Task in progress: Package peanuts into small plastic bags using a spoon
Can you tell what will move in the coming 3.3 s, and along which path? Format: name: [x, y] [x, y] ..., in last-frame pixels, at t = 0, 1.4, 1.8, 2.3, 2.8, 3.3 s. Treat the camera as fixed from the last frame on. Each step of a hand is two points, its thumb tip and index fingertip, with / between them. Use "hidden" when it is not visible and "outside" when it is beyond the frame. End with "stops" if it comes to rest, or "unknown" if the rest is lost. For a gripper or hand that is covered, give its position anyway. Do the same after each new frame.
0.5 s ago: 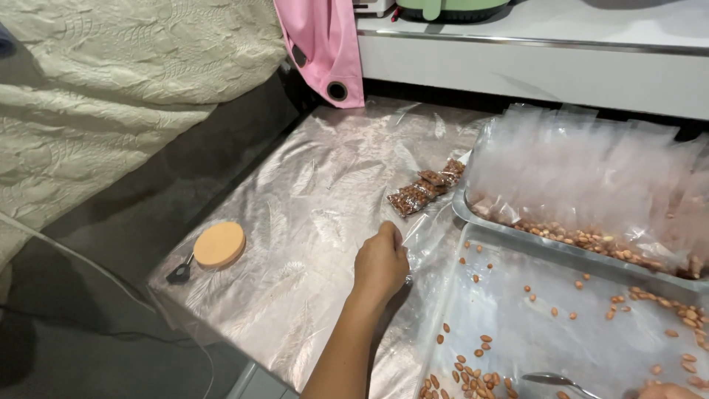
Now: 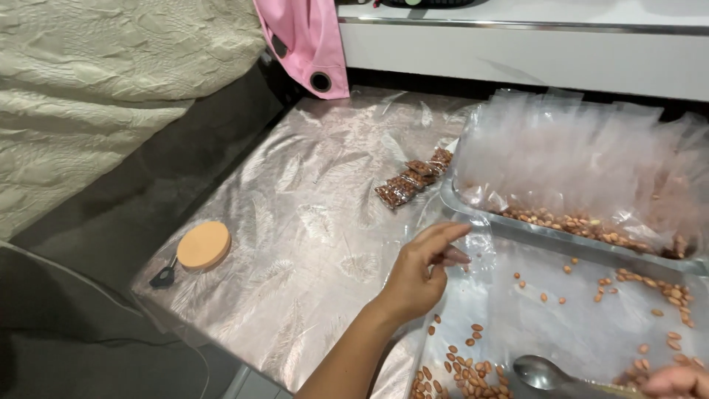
metal spoon with ornate handle: [582, 385] [609, 380] [614, 371] [629, 369] [645, 363] [615, 368]
small clear plastic bag: [471, 269] [493, 310] [496, 312] [507, 325] [511, 348] [520, 368]
spoonful of peanuts: hidden [543, 377] [546, 365] [557, 359] [566, 347] [542, 346]
left hand: [441, 267]/[469, 230] [483, 297]/[479, 237] [478, 300]/[500, 256] [499, 295]/[502, 292] [502, 318]/[505, 304] [526, 374]/[542, 337]
right hand: [661, 392]/[651, 381] outside/[686, 368] outside/[694, 363] outside outside outside/[690, 385]

